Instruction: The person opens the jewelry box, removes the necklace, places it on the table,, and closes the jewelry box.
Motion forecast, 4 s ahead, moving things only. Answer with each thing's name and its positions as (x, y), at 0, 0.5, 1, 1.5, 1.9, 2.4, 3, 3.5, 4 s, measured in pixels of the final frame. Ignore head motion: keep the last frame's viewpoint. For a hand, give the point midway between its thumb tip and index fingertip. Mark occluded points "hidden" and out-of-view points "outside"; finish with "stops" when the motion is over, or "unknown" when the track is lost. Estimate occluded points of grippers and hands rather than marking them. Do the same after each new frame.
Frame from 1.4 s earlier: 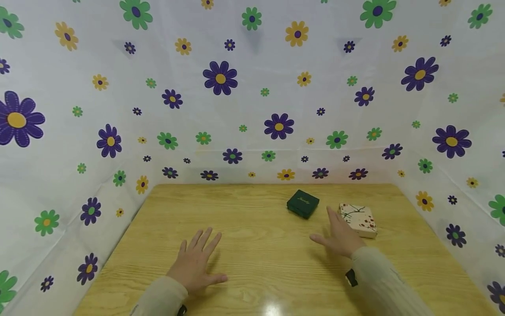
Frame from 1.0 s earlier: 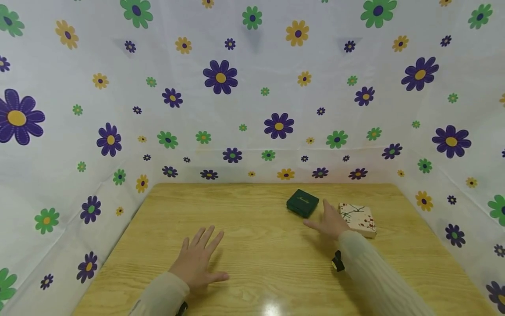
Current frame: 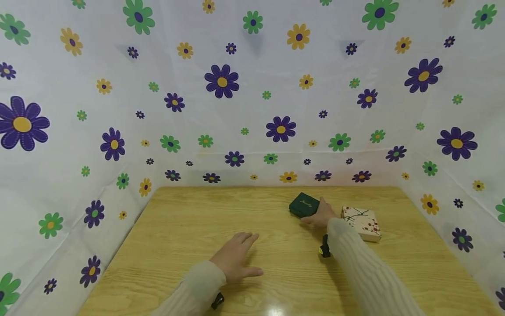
green jewelry box lid with gold lettering: (305, 205) (301, 203) (297, 206) (284, 217) (277, 227) (273, 237) (271, 258) stops
green jewelry box base: (300, 213) (296, 212) (291, 215) (279, 227) (273, 239) (270, 250) (272, 273) stops
left hand: (252, 245) (257, 244) (256, 239) (255, 238) (254, 237) (254, 237) (258, 247) (260, 256) (261, 256)
right hand: (300, 204) (295, 205) (291, 206) (279, 216) (272, 226) (270, 233) (268, 250) stops

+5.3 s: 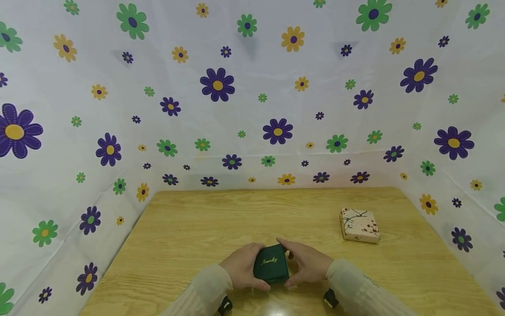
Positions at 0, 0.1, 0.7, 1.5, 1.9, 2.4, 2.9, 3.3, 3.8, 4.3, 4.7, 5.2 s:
green jewelry box lid with gold lettering: (271, 262) (271, 262) (271, 263) (271, 264) (272, 262) (269, 260) (247, 252) (230, 251) (210, 247) (199, 250) (197, 253) (195, 255)
green jewelry box base: (275, 278) (275, 278) (276, 279) (276, 279) (279, 280) (280, 279) (281, 266) (284, 263) stops
left hand: (261, 258) (261, 258) (261, 259) (261, 257) (261, 255) (257, 253) (238, 247) (223, 244) (204, 244) (193, 247) (190, 251) (188, 253)
right hand: (270, 253) (270, 254) (270, 256) (270, 258) (270, 259) (274, 260) (278, 253) (282, 250) (284, 248) unknown

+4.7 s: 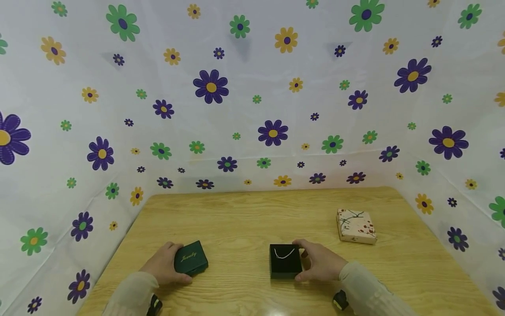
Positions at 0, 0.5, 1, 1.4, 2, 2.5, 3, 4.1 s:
green jewelry box base: (286, 265) (284, 266) (286, 266) (285, 266) (280, 266) (278, 266) stops
black necklace display pad: (286, 259) (284, 260) (286, 261) (285, 261) (280, 261) (277, 261) stops
thin silver necklace: (282, 257) (282, 259) (283, 259) (282, 260) (278, 260) (275, 259) (273, 260) (272, 261)
left hand: (185, 256) (184, 258) (187, 253) (199, 246) (224, 247) (247, 252) (260, 254) (259, 257)
right hand: (283, 252) (281, 254) (283, 254) (282, 253) (277, 254) (275, 253) stops

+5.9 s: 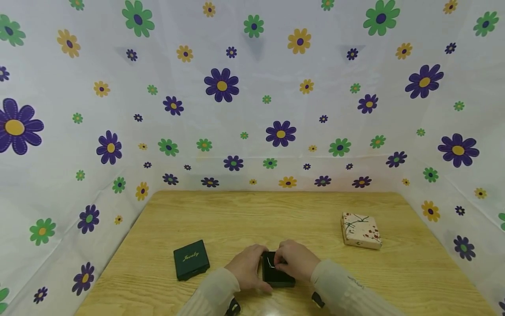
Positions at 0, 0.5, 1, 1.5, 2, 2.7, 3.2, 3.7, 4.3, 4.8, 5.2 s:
black necklace display pad: (276, 268) (276, 268) (276, 268) (276, 268) (276, 268) (277, 267) (276, 268) (277, 263) (282, 245) (280, 241) (274, 242)
thin silver necklace: (274, 265) (273, 263) (273, 263) (273, 262) (274, 265) (278, 275) (277, 275) (278, 270) (283, 251) (280, 248) (276, 249)
left hand: (264, 263) (263, 263) (262, 264) (262, 263) (264, 261) (263, 262) (261, 261) (262, 262) (259, 251) (259, 235) (259, 233)
right hand: (267, 261) (267, 258) (268, 259) (268, 258) (270, 258) (273, 248) (272, 250) (273, 246) (278, 228) (276, 224) (271, 225)

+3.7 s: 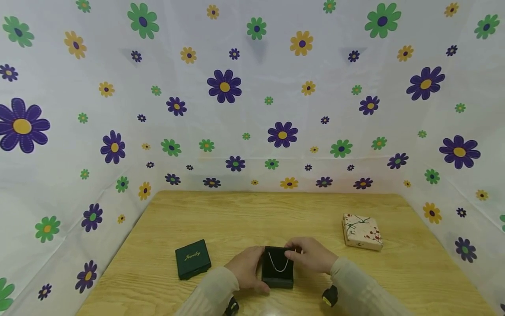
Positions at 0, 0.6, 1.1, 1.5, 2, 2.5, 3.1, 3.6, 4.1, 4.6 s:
black necklace display pad: (278, 262) (283, 245) (282, 241) (276, 242) (277, 242) (276, 242) (274, 240) (274, 240) (276, 243) (278, 244)
thin silver necklace: (279, 269) (284, 251) (282, 248) (277, 249) (278, 249) (277, 248) (272, 242) (272, 241) (275, 238) (275, 236)
left hand: (263, 262) (260, 251) (260, 235) stops
right hand: (274, 246) (280, 228) (277, 224) (272, 225) (273, 225) (271, 231) (268, 240) (269, 237) (271, 229) (272, 220)

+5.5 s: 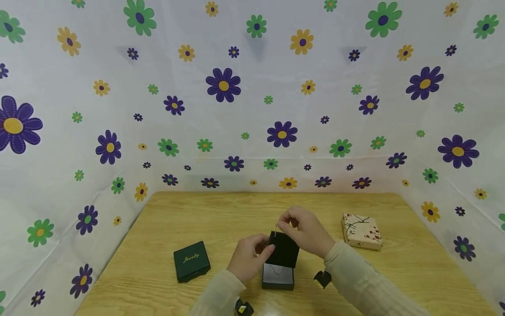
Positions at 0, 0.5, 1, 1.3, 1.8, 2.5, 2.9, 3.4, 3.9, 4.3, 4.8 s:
black necklace display pad: (282, 249) (286, 252) (288, 255) (289, 257) (286, 254) (278, 247) (277, 247) (277, 246) (275, 246) (274, 249) (274, 255)
thin silver necklace: (276, 229) (277, 233) (281, 236) (280, 236) (281, 227) (297, 228) (300, 229) (301, 230) (304, 228) (308, 225) (326, 223)
right hand: (270, 221) (268, 221) (268, 220) (270, 219) (276, 217) (289, 209) (294, 209) (297, 205) (301, 200) (308, 197) (315, 194)

